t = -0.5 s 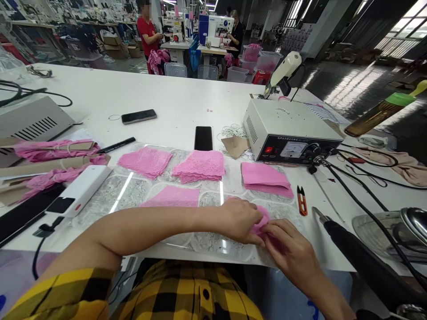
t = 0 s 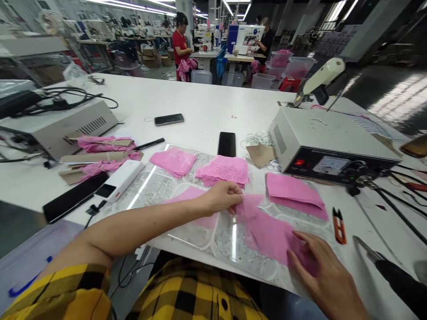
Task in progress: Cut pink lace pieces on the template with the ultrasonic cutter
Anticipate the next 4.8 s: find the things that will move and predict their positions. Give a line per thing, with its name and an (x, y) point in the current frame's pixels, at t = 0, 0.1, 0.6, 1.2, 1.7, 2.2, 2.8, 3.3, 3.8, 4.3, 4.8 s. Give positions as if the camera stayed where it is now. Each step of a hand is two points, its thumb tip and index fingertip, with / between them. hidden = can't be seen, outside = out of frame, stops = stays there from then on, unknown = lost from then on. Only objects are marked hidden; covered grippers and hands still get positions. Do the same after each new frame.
pink lace piece: (251, 212) (225, 204) (211, 206) (211, 193) (206, 208) (205, 209) (203, 211) (202, 211) (200, 211) (200, 210) (193, 194)
left hand: (240, 200)/(240, 202) (221, 197)/(219, 197) (204, 197)/(194, 204) (191, 176)/(191, 177) (174, 210)/(175, 213) (170, 209)/(183, 211) (171, 203)/(179, 207) (167, 204)/(172, 209) (166, 202)/(170, 206) (166, 213)/(176, 208) (217, 218)/(229, 219)
right hand: (292, 249)/(292, 232) (290, 248)/(289, 230) (202, 219)/(209, 215) (214, 187)/(209, 188) (218, 211)/(212, 210) (215, 223)/(208, 222) (214, 223)/(210, 223) (214, 223)/(210, 223) (215, 222)/(210, 222) (213, 224)/(207, 227) (305, 249)/(300, 244)

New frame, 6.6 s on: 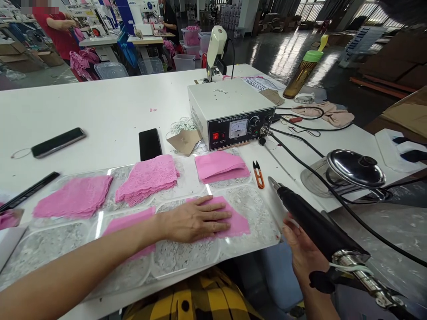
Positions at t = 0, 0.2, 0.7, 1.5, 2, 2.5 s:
black handheld ultrasonic cutter: (317, 228) (316, 226) (363, 228) (334, 237) stops
right hand: (282, 229)/(284, 216) (285, 218)/(305, 200) (412, 241)/(368, 212) (345, 242)/(322, 221) (341, 242)/(317, 222) (340, 239)/(317, 222)

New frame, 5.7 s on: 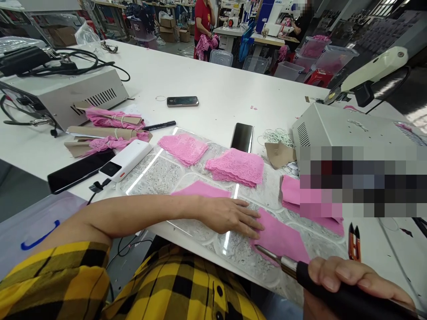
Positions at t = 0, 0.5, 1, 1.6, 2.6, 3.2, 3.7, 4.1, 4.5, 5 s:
black handheld ultrasonic cutter: hidden hidden (294, 261) (286, 252) (278, 248) (244, 229) (221, 217) (194, 209) (189, 204) (185, 201)
left hand: (235, 225)/(256, 246) (204, 221)/(218, 219) (201, 224)/(215, 222) (201, 225)/(216, 221) (201, 226)/(215, 222) (196, 220)/(211, 212) (159, 197)/(180, 201) (160, 197)/(181, 200) (162, 199)/(182, 201) (164, 199)/(180, 202)

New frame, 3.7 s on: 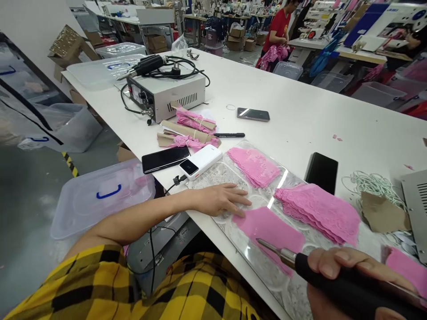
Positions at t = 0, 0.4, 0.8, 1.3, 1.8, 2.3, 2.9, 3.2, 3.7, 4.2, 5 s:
black handheld ultrasonic cutter: (357, 290) (321, 263) (311, 252) (305, 245) (326, 250) (333, 247) (325, 242) (378, 252) outside outside outside
left hand: (224, 206)/(244, 218) (224, 206)/(245, 218) (225, 207)/(245, 219) (227, 209)/(244, 219) (224, 203)/(243, 215) (227, 207)/(236, 218) (227, 207)/(235, 217) (231, 205)/(242, 214) (261, 223)/(270, 224) (273, 240)/(283, 234) (284, 262)/(297, 250)
right hand: (376, 298)/(354, 265) (324, 258)/(314, 240) (308, 247)/(304, 230) (297, 239)/(294, 229) (320, 240)/(317, 229) (305, 228)/(305, 220) (296, 224)/(297, 221) (355, 233)/(357, 225) (411, 254)/(410, 244) outside outside

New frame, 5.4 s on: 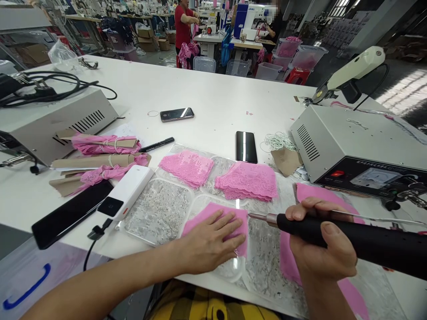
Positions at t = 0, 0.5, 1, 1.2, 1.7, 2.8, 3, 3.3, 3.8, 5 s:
black handheld ultrasonic cutter: (350, 237) (318, 230) (348, 237) (346, 236) (347, 235) (341, 232) (342, 231) (321, 224) (268, 209) (266, 205)
right hand: (322, 226)/(319, 210) (316, 225)/(314, 212) (318, 222)/(315, 208) (313, 220)/(310, 207) (317, 222)/(314, 208) (305, 218)/(305, 212) (306, 215)/(305, 209) (304, 213)/(304, 205) (247, 199)/(249, 192) (249, 196)/(250, 191)

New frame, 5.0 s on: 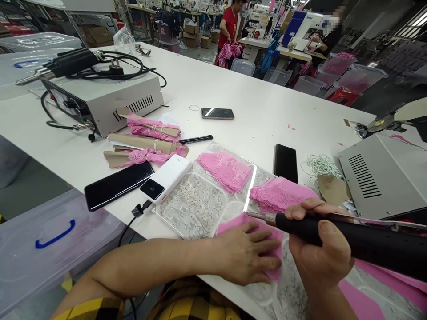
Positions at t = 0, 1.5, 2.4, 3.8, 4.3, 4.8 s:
black handheld ultrasonic cutter: (347, 238) (334, 241) (319, 248) (419, 274) (397, 265) (418, 272)
left hand: (275, 285)/(274, 262) (220, 258)/(228, 243) (216, 262)/(223, 243) (241, 242)/(252, 227) (243, 246)/(251, 225) (242, 245)/(252, 225)
right hand: (319, 221)/(319, 215) (305, 227)/(304, 218) (296, 233)/(294, 223) (359, 240)/(356, 232) (342, 235)/(340, 227) (360, 238)/(356, 231)

